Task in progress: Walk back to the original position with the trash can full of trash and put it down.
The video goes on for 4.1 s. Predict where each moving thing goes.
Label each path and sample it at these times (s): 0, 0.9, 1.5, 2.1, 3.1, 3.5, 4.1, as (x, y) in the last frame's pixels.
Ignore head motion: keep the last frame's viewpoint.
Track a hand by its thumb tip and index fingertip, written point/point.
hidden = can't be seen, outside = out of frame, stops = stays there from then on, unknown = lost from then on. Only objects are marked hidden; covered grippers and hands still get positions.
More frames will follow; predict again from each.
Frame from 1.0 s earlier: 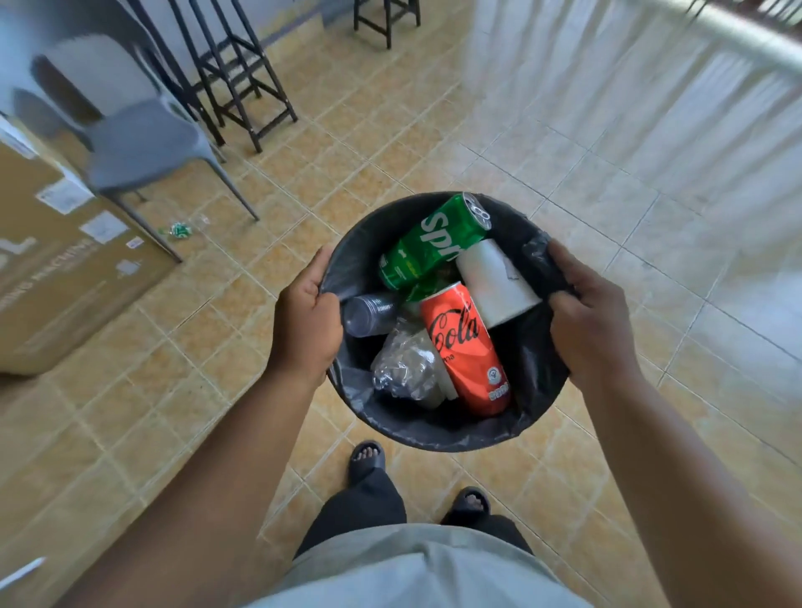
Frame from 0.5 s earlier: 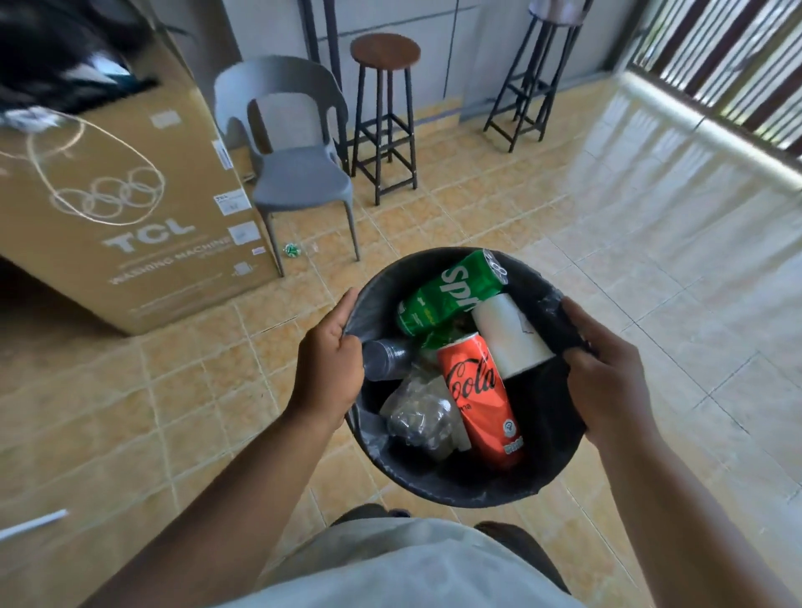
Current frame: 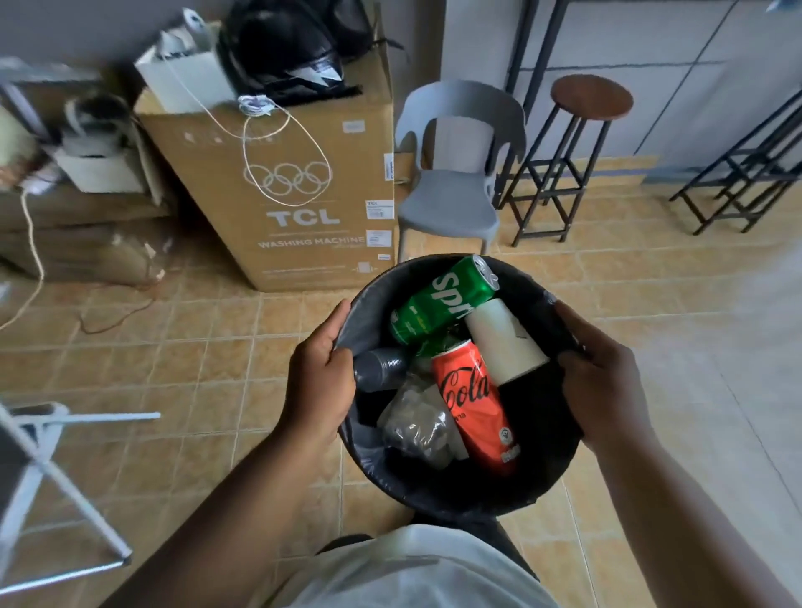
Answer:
black trash can full of trash: (459, 385) (225, 247) (26, 213) outside outside outside outside
left hand: (338, 353)/(342, 296) (112, 288)/(89, 253) outside outside outside outside outside
right hand: (571, 362)/(556, 299) (284, 184)/(246, 155) (81, 149)/(31, 128) outside outside outside outside

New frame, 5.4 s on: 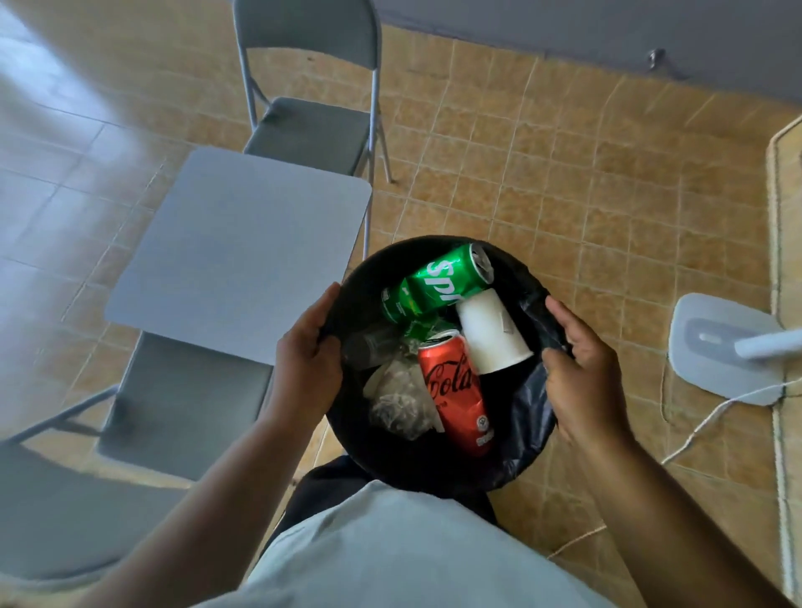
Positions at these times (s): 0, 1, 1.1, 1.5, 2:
black trash can full of trash: (444, 364) (410, 352) (405, 353) (385, 339) (376, 332)
left hand: (329, 349)/(341, 287) (351, 356)/(352, 327) (350, 356)/(350, 329) (341, 346)/(342, 327) (334, 338)/(336, 318)
right hand: (555, 354)/(553, 298) (464, 348)/(457, 319) (453, 348)/(447, 320) (428, 334)/(424, 313) (417, 327)/(411, 306)

